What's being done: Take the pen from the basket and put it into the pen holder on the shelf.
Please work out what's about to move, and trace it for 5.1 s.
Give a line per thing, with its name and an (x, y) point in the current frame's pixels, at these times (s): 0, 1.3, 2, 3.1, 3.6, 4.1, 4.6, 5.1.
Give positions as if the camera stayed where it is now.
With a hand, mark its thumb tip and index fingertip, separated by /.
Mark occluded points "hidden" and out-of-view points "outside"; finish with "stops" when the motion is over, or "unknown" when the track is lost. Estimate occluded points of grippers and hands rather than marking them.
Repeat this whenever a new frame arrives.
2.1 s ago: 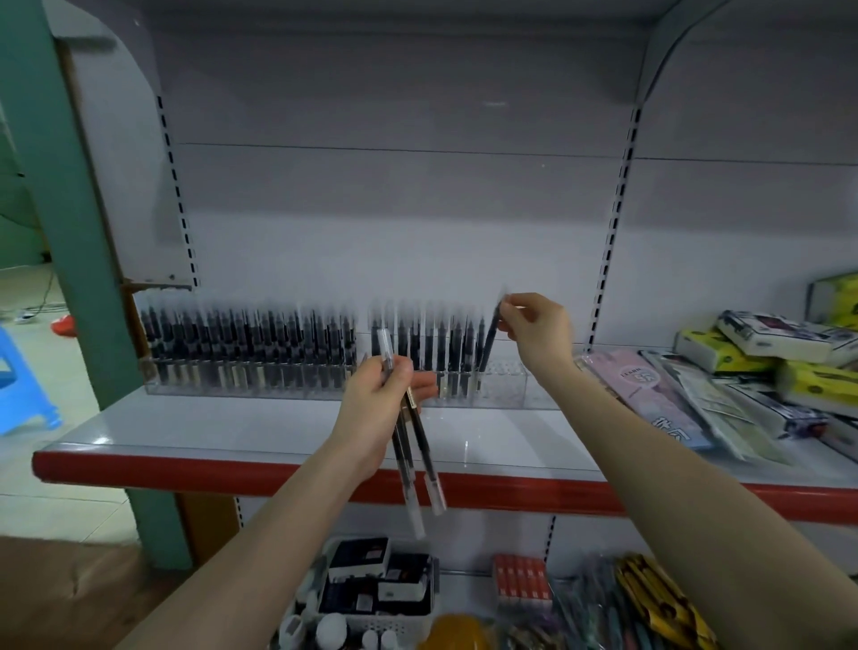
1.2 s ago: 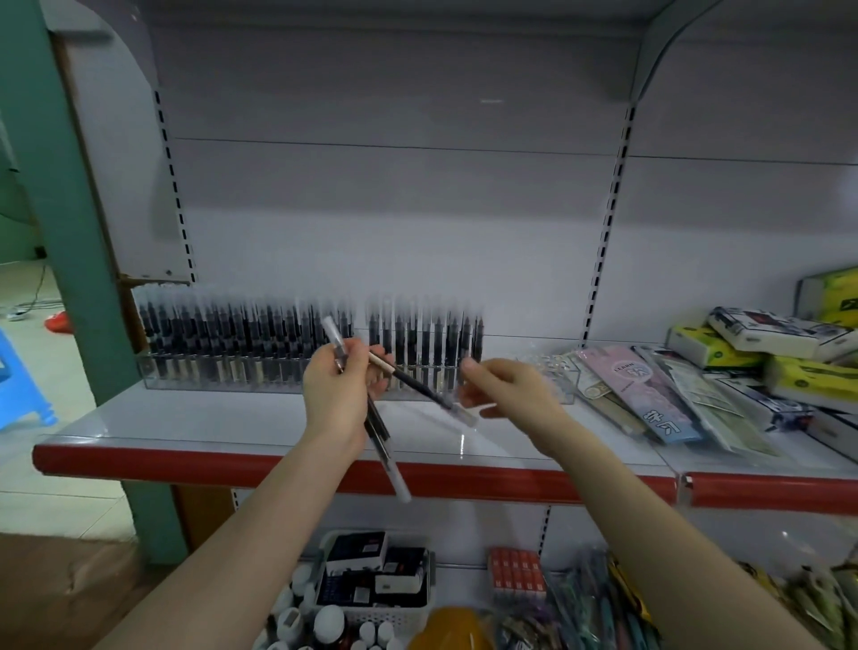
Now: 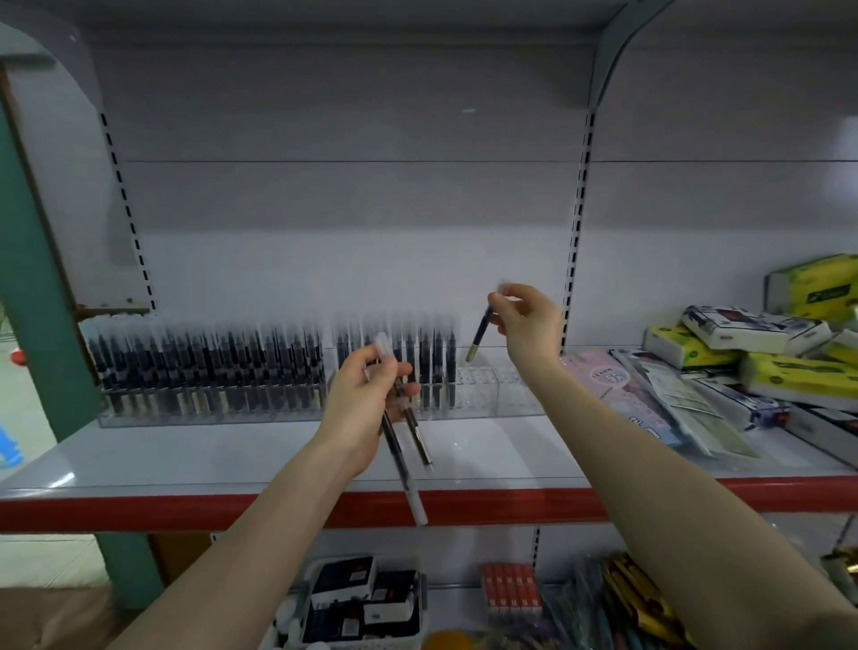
black gel pen: (484, 324) (460, 363) hidden hidden hidden hidden hidden hidden
black gel pen: (405, 405) (408, 398) (478, 359) (465, 353) (465, 357) hidden hidden hidden
black gel pen: (395, 449) (373, 441) (378, 454) (374, 373) (375, 377) (416, 380) (480, 337) (467, 343)
left hand: (392, 354)/(396, 344) (368, 349)/(370, 331) (371, 347)/(375, 360) (374, 405)/(381, 386) (381, 410)/(386, 390) (420, 405)/(414, 386) (439, 490)/(418, 464) (437, 489)/(417, 464)
right hand: (496, 295)/(494, 291) (442, 350)/(441, 367) (473, 355)/(471, 352) (467, 346)/(467, 340) (466, 357)/(472, 347) (417, 351)/(423, 342) (481, 309)/(480, 306) (468, 321)/(467, 319)

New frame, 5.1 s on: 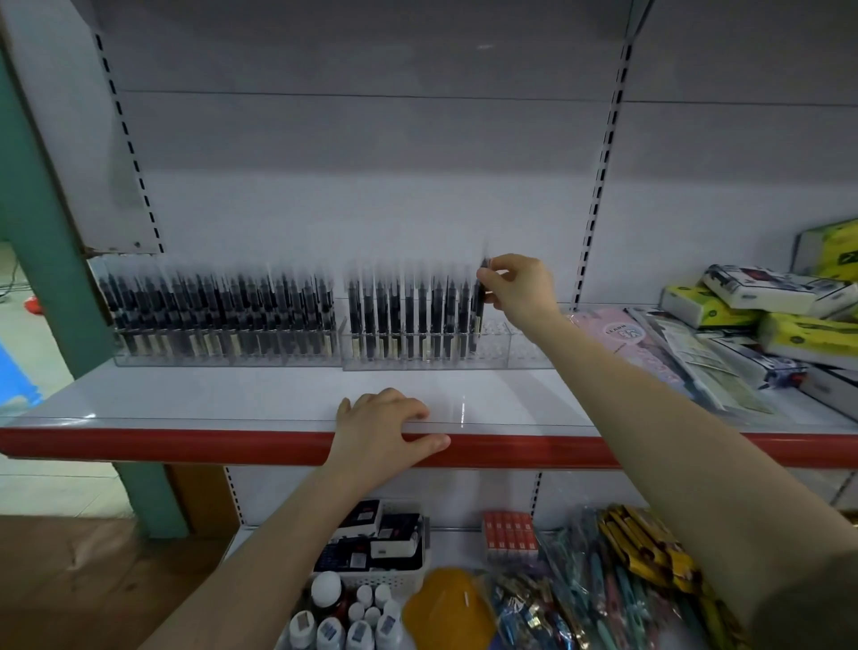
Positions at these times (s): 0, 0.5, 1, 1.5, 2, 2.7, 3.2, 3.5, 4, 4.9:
black gel pen: (481, 292) (480, 311) hidden hidden hidden hidden hidden hidden hidden hidden
black gel pen: hidden hidden hidden hidden hidden outside outside outside outside (519, 267)
black gel pen: hidden hidden hidden hidden hidden hidden outside outside outside (367, 332)
black gel pen: hidden hidden hidden hidden hidden hidden outside outside outside (346, 356)
left hand: (447, 432)/(428, 410) (450, 433)/(429, 407) (313, 529)/(320, 525) outside outside outside outside outside outside (372, 330)/(382, 326)
right hand: (483, 270)/(482, 268) (478, 296)/(484, 297) (344, 462)/(326, 480) outside outside outside outside (338, 645)/outside outside/(292, 634) (530, 245)/(530, 235)

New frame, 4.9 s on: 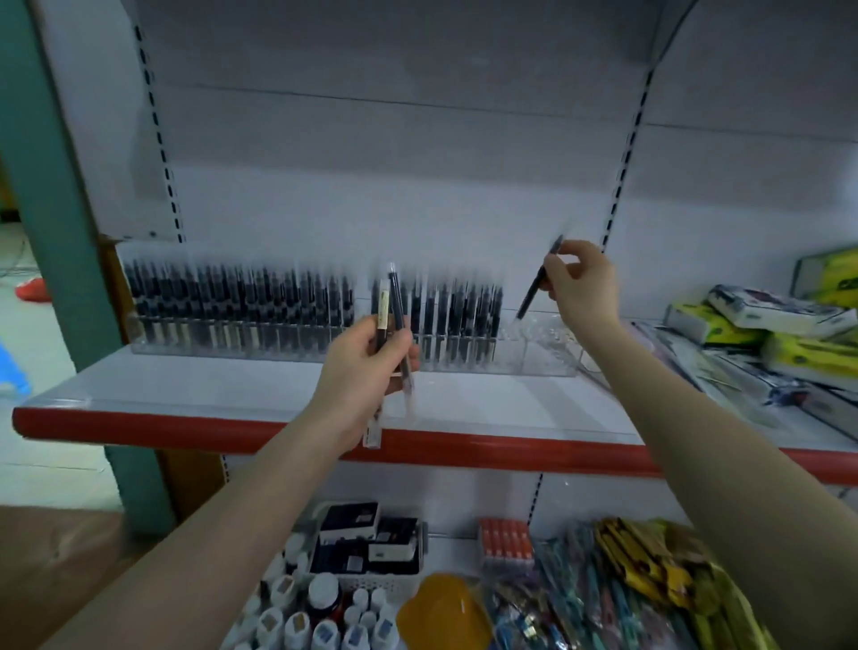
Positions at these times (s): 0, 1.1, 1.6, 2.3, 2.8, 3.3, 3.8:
black gel pen: (542, 275) (515, 283) (505, 312) hidden hidden hidden hidden
black gel pen: (401, 328) (445, 322) (445, 326) (470, 347) (494, 317) (539, 295) (520, 287)
black gel pen: (379, 351) (427, 331) (427, 336) (438, 367) (448, 369) (441, 363) (463, 347)
left hand: (405, 327)/(416, 323) (450, 321)/(455, 305) (452, 327)/(457, 309) (470, 340)/(475, 327) (480, 337)/(488, 339) (456, 309)/(474, 307) (456, 306)/(461, 295)
right hand: (554, 254)/(553, 245) (523, 267)/(520, 259) (508, 296)/(507, 293) (466, 294)/(472, 291) (519, 303)/(509, 277) (538, 289)/(539, 274) (528, 272)/(526, 261)

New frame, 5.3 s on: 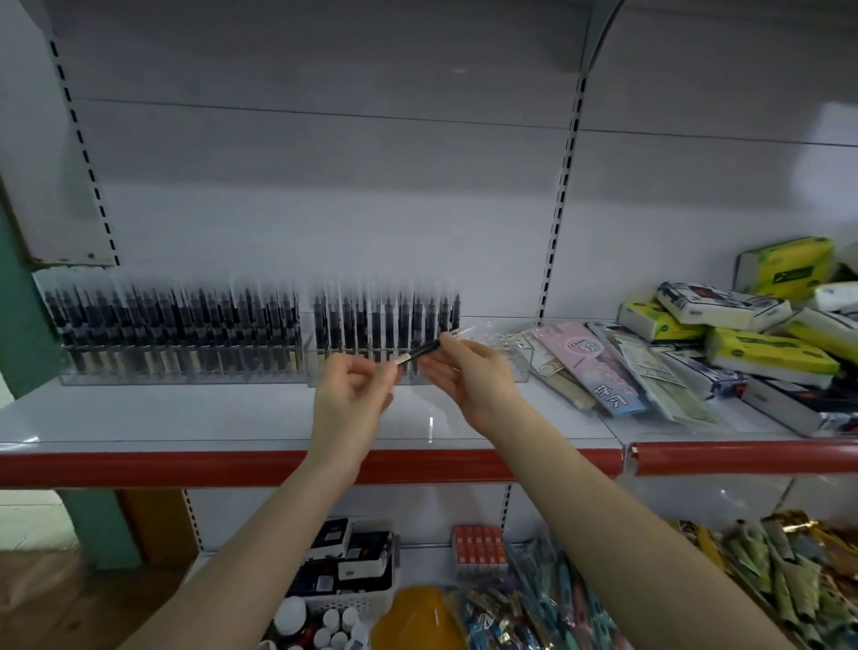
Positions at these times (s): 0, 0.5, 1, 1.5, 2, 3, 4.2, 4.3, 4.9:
black gel pen: (428, 348) (472, 296) (459, 322) hidden hidden hidden hidden hidden hidden
left hand: (390, 361)/(379, 368) (426, 451)/(407, 417) (423, 450)/(406, 416) (425, 447)/(403, 411) outside outside outside outside outside
right hand: (439, 337)/(433, 345) (478, 276)/(477, 267) (460, 310)/(460, 302) (469, 312)/(475, 301) (290, 625)/(276, 647) outside outside outside outside

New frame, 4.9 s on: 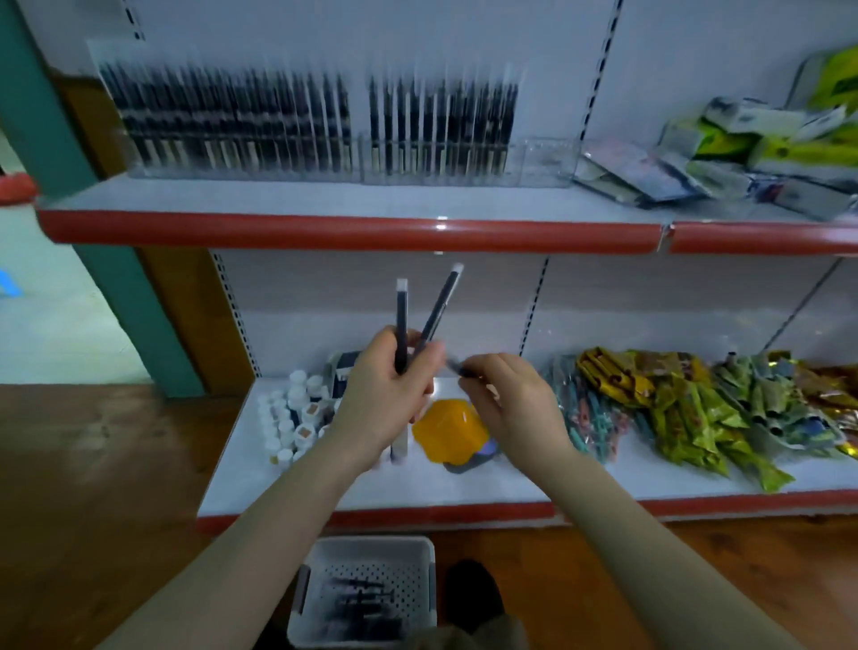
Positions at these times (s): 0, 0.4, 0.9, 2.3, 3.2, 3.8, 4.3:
black gel pen: (463, 371) (539, 160) (561, 55) hidden hidden hidden hidden
black gel pen: (430, 328) (402, 132) (464, 29) (454, 61) (550, 81) (535, 74) (521, 112)
black gel pen: (401, 355) (378, 159) (449, 58) (434, 79) (457, 74) (460, 102) (455, 112)
left hand: (439, 339)/(432, 351) (394, 128)/(414, 142) (463, 57)/(473, 65) (457, 70)/(461, 60) (456, 54)/(469, 76) (455, 70)/(460, 65) (451, 81)/(426, 33)
right hand: (462, 375)/(465, 371) (542, 137)/(558, 115) (574, 28)/(573, 24) (543, 70)/(542, 67) (600, 50)/(598, 52) (548, 22)/(546, 23) (530, 76)/(525, 79)

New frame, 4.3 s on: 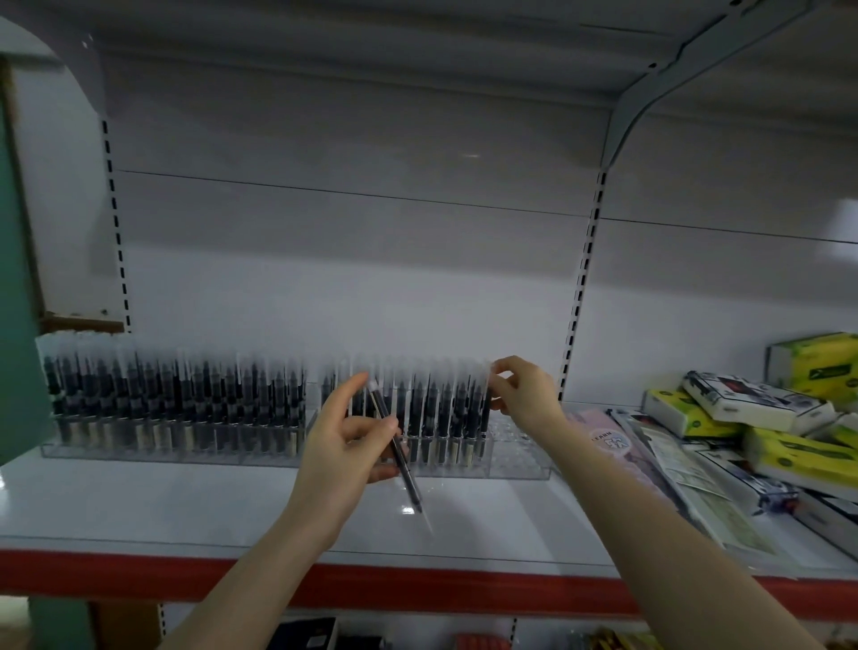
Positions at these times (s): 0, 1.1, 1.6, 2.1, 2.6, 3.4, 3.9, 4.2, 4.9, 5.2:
black gel pen: (398, 452) (525, 407) (491, 407) hidden hidden hidden hidden hidden hidden hidden
left hand: (396, 418)/(372, 369) (482, 576)/(447, 522) (469, 562)/(442, 523) (466, 558)/(444, 515) outside outside outside outside outside outside
right hand: (494, 372)/(491, 369) (540, 387)/(541, 384) (498, 389)/(497, 385) (497, 409)/(506, 400) outside outside outside outside outside outside

